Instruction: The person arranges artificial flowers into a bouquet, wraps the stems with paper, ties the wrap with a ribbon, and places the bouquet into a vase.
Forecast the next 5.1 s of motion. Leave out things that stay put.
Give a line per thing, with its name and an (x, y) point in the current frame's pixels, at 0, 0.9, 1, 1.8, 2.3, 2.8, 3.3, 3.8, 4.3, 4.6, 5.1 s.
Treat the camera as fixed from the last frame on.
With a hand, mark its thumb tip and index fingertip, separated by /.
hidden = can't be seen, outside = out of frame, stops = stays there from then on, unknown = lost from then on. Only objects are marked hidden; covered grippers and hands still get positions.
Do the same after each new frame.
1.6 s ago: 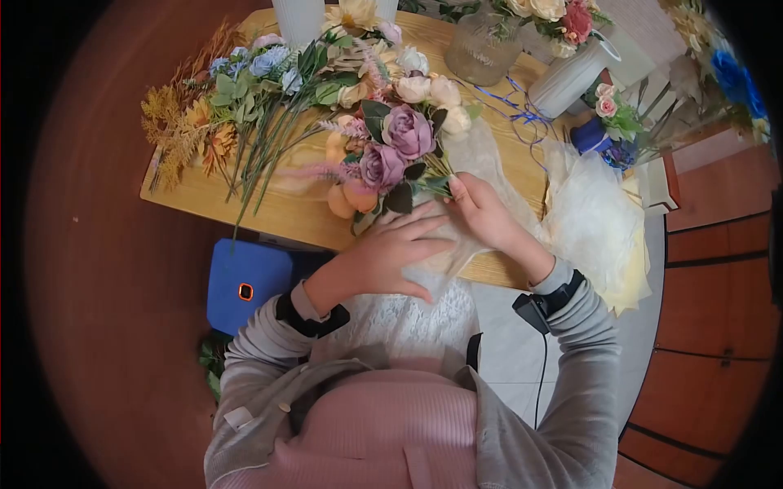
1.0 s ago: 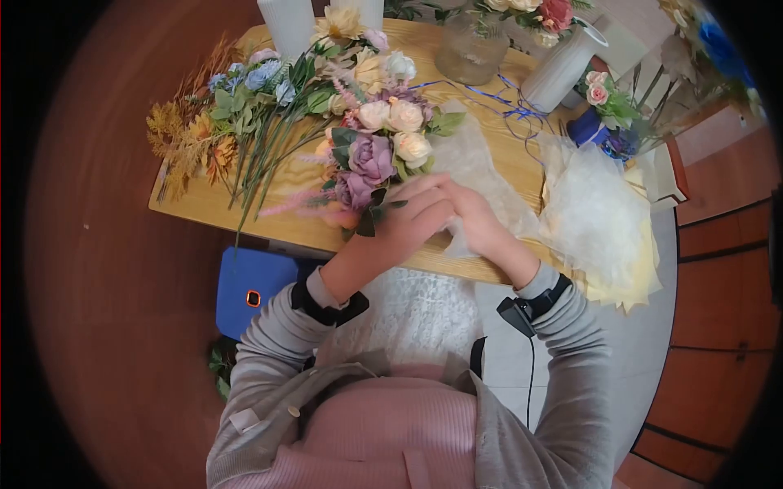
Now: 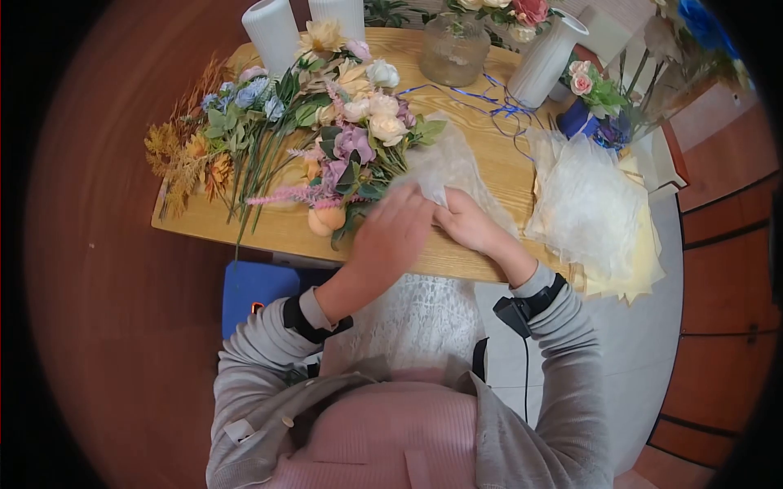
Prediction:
purple and cream flower bouquet: (365, 153) (360, 157) (358, 156) (349, 162) (342, 162) (336, 159) (333, 158) (333, 159) (340, 156) (343, 159) (328, 158)
sheer white wrapping paper sheet: (450, 177) (447, 192) (444, 192) (433, 197) (438, 216) (420, 219) (424, 243) (407, 265) (402, 261) (394, 260) (374, 200)
left hand: (424, 234)/(431, 217) (405, 201)/(405, 197) (405, 200)/(402, 201) (393, 208)/(391, 205) (386, 211)/(383, 209) (377, 199)/(383, 190) (386, 203)/(385, 205) (382, 205)/(380, 196) (367, 215)/(375, 206) (364, 252)/(368, 238) (393, 222)/(392, 214)
right hand: (427, 205)/(415, 196) (452, 217)/(458, 228) (460, 216)/(464, 211) (442, 214)/(455, 190) (439, 172)/(453, 185) (429, 198)/(436, 200) (459, 207)/(449, 196) (394, 220)/(398, 228) (392, 222)/(403, 221) (391, 226)/(409, 224) (383, 227)/(396, 215)

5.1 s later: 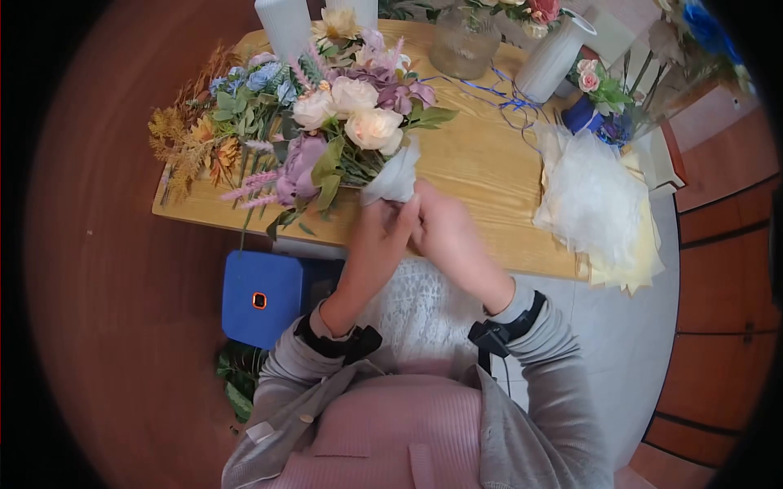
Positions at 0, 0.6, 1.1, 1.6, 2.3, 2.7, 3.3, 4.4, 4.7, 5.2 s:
purple and cream flower bouquet: (349, 141) (307, 125) (335, 134) (333, 129) (342, 133) (372, 123) (397, 97) (353, 110) (348, 106) (340, 121)
sheer white wrapping paper sheet: (394, 183) (384, 196) (408, 204) (409, 217) (397, 182) (423, 189) (428, 177) (416, 199) (421, 215) (402, 181)
left hand: (414, 205)/(411, 198) (367, 169)/(368, 148) (384, 182)/(381, 165) (364, 152)/(398, 158) (420, 189)/(412, 167) (402, 192)/(402, 185) (425, 215)/(411, 207) (412, 162)/(422, 160) (405, 163)/(416, 156) (407, 166)/(414, 160)
right hand: (402, 210)/(414, 199) (404, 223)/(414, 190) (422, 194)/(433, 200) (438, 185)/(446, 163) (403, 208)/(424, 187) (406, 205)/(409, 199) (413, 200)/(407, 207) (408, 229)/(411, 201) (428, 237)/(414, 204) (410, 204)/(410, 185)

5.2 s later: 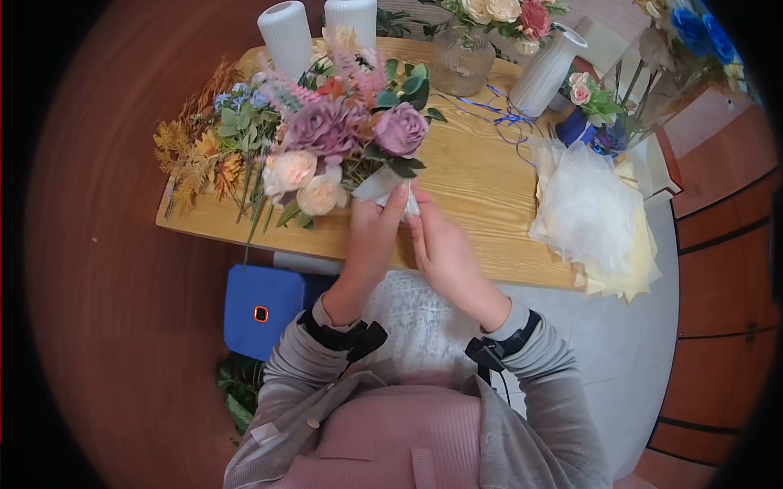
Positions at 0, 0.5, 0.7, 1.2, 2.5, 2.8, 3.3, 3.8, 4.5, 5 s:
purple and cream flower bouquet: (343, 141) (340, 127) (325, 140) (334, 121) (333, 97) (332, 96) (330, 106) (330, 107) (313, 92) (334, 89)
sheer white wrapping paper sheet: (401, 198) (390, 189) (373, 191) (385, 175) (407, 162) (407, 161) (408, 163) (409, 161) (414, 151) (423, 193)
thin blue ribbon: (459, 100) (459, 100) (459, 100) (459, 100) (459, 100) (463, 97) (438, 124) (419, 130) (387, 155) (408, 171)
left hand: (406, 184)/(412, 178) (393, 197)/(404, 179) (397, 209)/(403, 193) (400, 166)/(394, 170) (393, 139)/(385, 149) (391, 135)/(392, 147) (386, 160)/(393, 131) (394, 145)/(404, 128) (386, 116)/(392, 132) (406, 145)/(412, 153)
right hand: (409, 220)/(409, 202) (405, 215)/(406, 221) (401, 220)/(395, 228) (401, 200)/(402, 204) (447, 116)/(455, 114) (472, 120)/(473, 114) (445, 135)/(452, 136) (424, 137)/(423, 143) (390, 198)/(385, 202) (446, 164)/(450, 163)

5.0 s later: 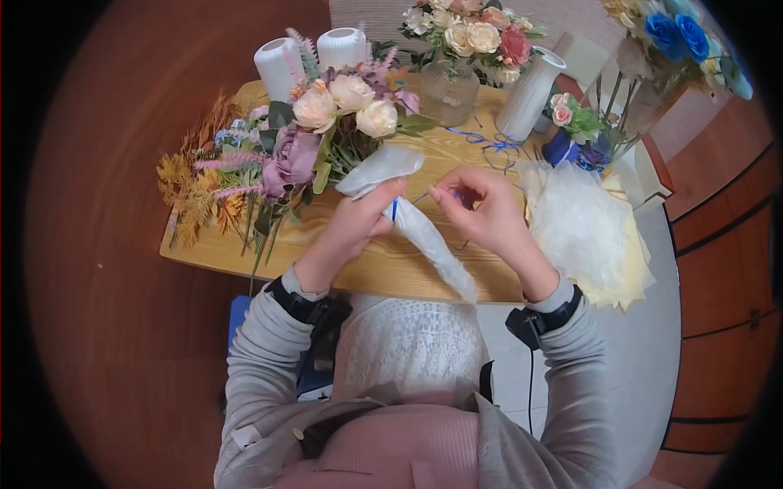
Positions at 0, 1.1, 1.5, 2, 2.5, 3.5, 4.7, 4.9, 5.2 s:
purple and cream flower bouquet: (330, 132) (304, 164) (313, 126) (382, 137) (386, 156) (413, 179) stops
sheer white wrapping paper sheet: (416, 225) (421, 182) (424, 225) (416, 244) (403, 251) (416, 267) stops
thin blue ribbon: (401, 205) (404, 180) (400, 197) (409, 221) (404, 234) (407, 246) (407, 247) (409, 252) (424, 254)
left hand: (398, 181)/(404, 188) (387, 169)/(385, 157) (383, 157)/(388, 172) (421, 193)/(416, 206) (413, 213)/(414, 223) (413, 245)/(412, 236) (420, 250)/(423, 220) (400, 253)/(400, 237) (415, 275)/(415, 261)
right hand: (435, 197)/(439, 195) (416, 209)/(418, 208) (423, 209)/(422, 199) (433, 220)/(437, 223) (423, 229)/(419, 233) (450, 212)/(443, 199) (415, 259)/(408, 250) (416, 252)/(408, 248) (423, 259)/(414, 254)

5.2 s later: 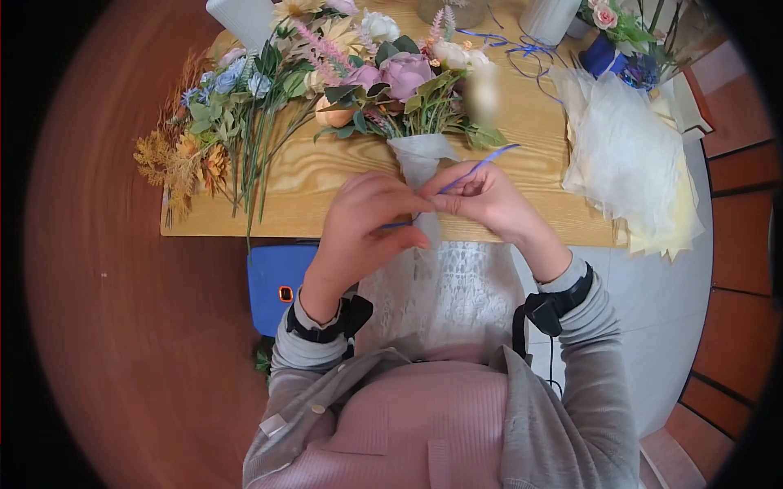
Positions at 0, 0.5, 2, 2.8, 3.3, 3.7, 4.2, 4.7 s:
thin blue ribbon: (436, 194) (428, 199) (439, 204) (442, 205) (437, 208) (448, 202) (458, 207) (460, 209)
left hand: (424, 225)/(422, 206) (409, 199)/(418, 177) (409, 219)/(406, 208) (384, 202)/(388, 187) (411, 226)/(411, 216) (434, 220)/(440, 200) (446, 225)/(453, 194) (448, 225)/(460, 198)
right hand: (435, 199)/(423, 193) (442, 200)/(437, 185) (474, 207)/(467, 201) (509, 194)/(513, 164) (481, 215)/(479, 207) (465, 199)/(468, 188) (464, 208)/(469, 197) (471, 212)/(469, 201)

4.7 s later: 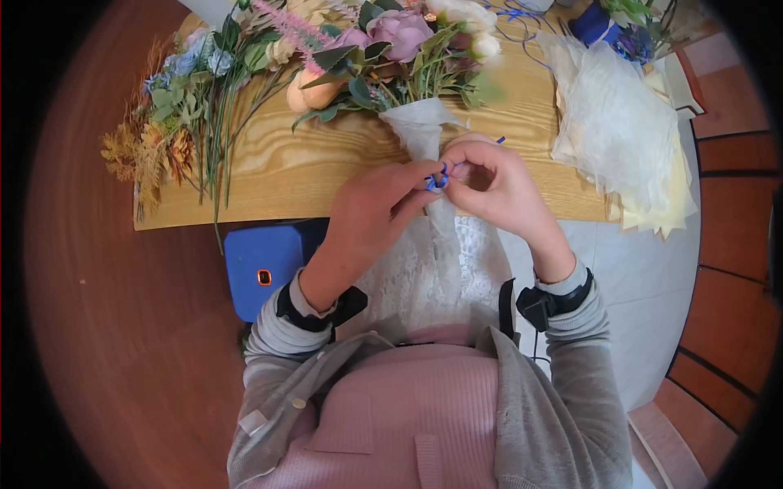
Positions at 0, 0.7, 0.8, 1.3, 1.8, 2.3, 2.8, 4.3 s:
thin blue ribbon: (437, 181) (439, 181) (437, 182) (444, 178) (426, 178) (425, 184) (427, 185) (416, 188)
left hand: (424, 200)/(437, 169) (418, 191)/(428, 171) (418, 191)/(426, 172) (414, 198)/(424, 183) (398, 193)/(395, 179) (387, 203)/(384, 186) (400, 185)/(396, 179) (384, 213)/(375, 203)

